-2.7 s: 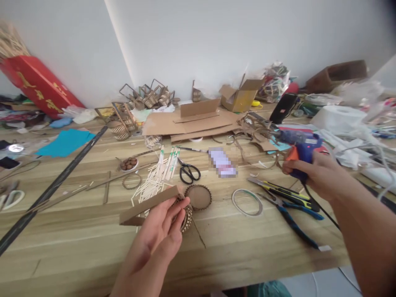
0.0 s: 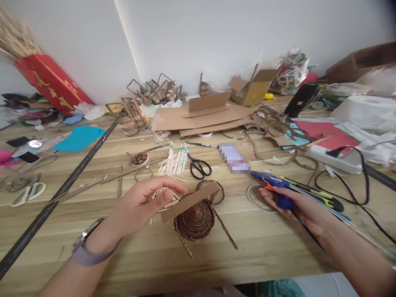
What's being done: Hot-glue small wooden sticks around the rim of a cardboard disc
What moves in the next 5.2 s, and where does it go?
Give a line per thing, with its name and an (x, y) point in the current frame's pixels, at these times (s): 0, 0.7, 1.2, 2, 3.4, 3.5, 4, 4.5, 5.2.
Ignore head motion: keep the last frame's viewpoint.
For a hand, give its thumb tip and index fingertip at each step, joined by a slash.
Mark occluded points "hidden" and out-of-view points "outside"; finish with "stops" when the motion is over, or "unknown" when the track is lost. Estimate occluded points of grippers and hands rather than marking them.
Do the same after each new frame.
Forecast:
blue hot glue gun: (275, 186) (267, 184) stops
stick and cardboard basket with handle: (193, 211) (193, 211) (191, 219) (188, 205) (158, 150) stops
coiled cardboard lid with knob: (194, 219) (197, 219) (191, 213) (167, 176) (135, 235) (136, 234) (146, 235) (152, 219) (197, 226)
left hand: (176, 191)/(186, 193) (195, 229)/(202, 216) (192, 222)/(194, 207) (169, 175)/(167, 170) (131, 248)/(137, 234) (133, 247)/(139, 232) (144, 253)/(149, 235) (152, 227)/(154, 217) (196, 241)/(188, 223)
right hand: (268, 191)/(267, 186) (222, 251)/(214, 220) (217, 235)/(200, 220) (196, 197)/(196, 182) (148, 137)/(152, 137) unknown

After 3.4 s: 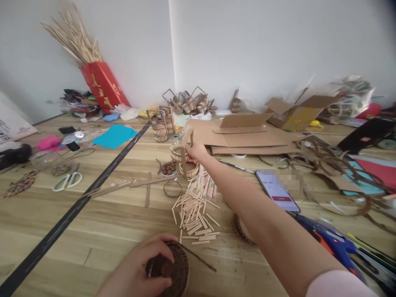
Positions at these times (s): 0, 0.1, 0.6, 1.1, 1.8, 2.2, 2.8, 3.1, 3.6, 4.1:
blue hot glue gun: (328, 241) (328, 241) (328, 241) (328, 241) (328, 241) (328, 241) (334, 241) outside (328, 277) (316, 274)
coiled cardboard lid with knob: (168, 268) (170, 266) (179, 271) (188, 252) (251, 286) (256, 292) (250, 281) (246, 279) (246, 276) (249, 274)
left hand: (164, 284)/(170, 266) (165, 283)/(172, 264) (176, 295)/(183, 272) (187, 262)/(190, 249) outside/(236, 274) (252, 257)/(250, 253) (239, 243)/(234, 242) (236, 240)/(232, 239) (234, 239)/(234, 240) (236, 241)/(239, 243)

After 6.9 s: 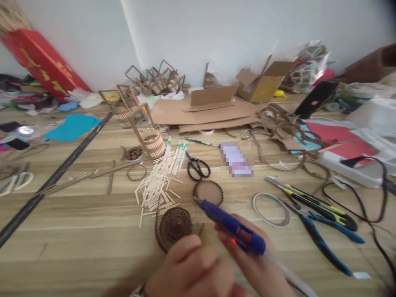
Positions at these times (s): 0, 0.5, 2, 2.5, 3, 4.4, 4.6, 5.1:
blue hot glue gun: (234, 227) (212, 213) (224, 207) (222, 219) (227, 219) (241, 233) (240, 232) (235, 234)
coiled cardboard lid with knob: (175, 226) (175, 226) (180, 210) (179, 210) (183, 216) (194, 237) (196, 232) (196, 229)
right hand: (219, 230)/(216, 230) (201, 213)/(199, 214) (203, 213)/(203, 208) (194, 233)/(201, 221) (202, 222)/(207, 234) (208, 230)/(216, 223) (208, 229)/(216, 219) (204, 232)/(212, 224)

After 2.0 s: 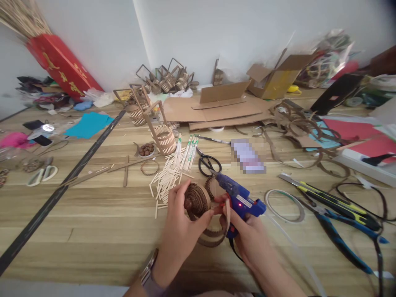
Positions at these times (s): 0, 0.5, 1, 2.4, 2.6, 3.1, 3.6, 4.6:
blue hot glue gun: (240, 200) (239, 211) (244, 211) (261, 223) (259, 223) (254, 224) (263, 226) (283, 230)
coiled cardboard lid with knob: (197, 202) (195, 202) (200, 207) (213, 226) (214, 222) (213, 219) (212, 226) (197, 221)
left hand: (206, 207)/(191, 181) (200, 206)/(189, 182) (209, 217)/(192, 188) (208, 233)/(211, 205) (200, 230)/(215, 206) (212, 233)/(215, 200) (213, 240)/(215, 208) (197, 226)/(202, 201)
right hand: (221, 205)/(218, 201) (212, 222)/(217, 213) (219, 213)/(224, 225) (228, 220)/(234, 214) (227, 219)/(233, 211) (223, 222)/(229, 215) unknown

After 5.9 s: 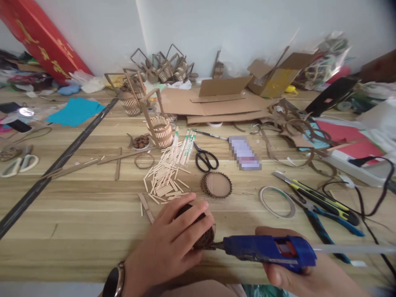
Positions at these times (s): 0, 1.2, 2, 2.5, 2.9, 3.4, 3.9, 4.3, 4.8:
blue hot glue gun: (267, 250) (268, 253) (270, 259) (272, 264) (274, 266) (274, 262) (272, 265) (235, 219) (225, 211)
coiled cardboard lid with knob: (199, 229) (199, 230) (197, 234) (196, 234) (195, 233) (193, 230) (191, 226) (184, 223) (199, 227)
left hand: (196, 238)/(211, 220) (197, 237)/(212, 220) (194, 242)/(209, 222) (192, 243)/(209, 223) (192, 241)/(207, 220) (192, 237)/(203, 216) (193, 233)/(198, 207) (184, 228)/(191, 204) (198, 234)/(206, 209)
right hand: (256, 268)/(272, 273) (259, 273)/(259, 271) unknown

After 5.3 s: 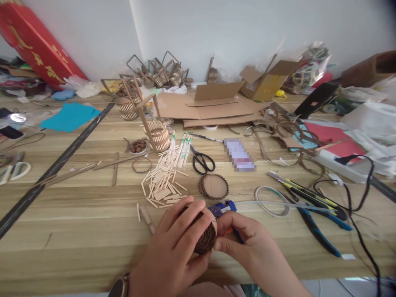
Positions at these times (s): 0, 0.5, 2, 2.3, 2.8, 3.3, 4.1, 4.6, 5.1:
coiled cardboard lid with knob: (202, 232) (200, 225) (191, 232) (184, 254) (195, 254) (197, 253) (193, 250) (195, 247) (170, 233)
left hand: (200, 241)/(212, 217) (197, 234)/(209, 205) (171, 217)/(177, 208) (180, 229)/(188, 226) (185, 240)/(192, 242) (201, 252)/(192, 243) (203, 257)/(215, 232) (192, 268)/(205, 227) (165, 255)/(175, 214)
right hand: (210, 241)/(218, 239) (204, 237)/(205, 236) (200, 245)/(194, 241) (193, 263)/(191, 266) (210, 245)/(197, 217) (206, 253)/(192, 242) (199, 260)/(196, 254) (226, 230)/(218, 221) (236, 230)/(234, 224)

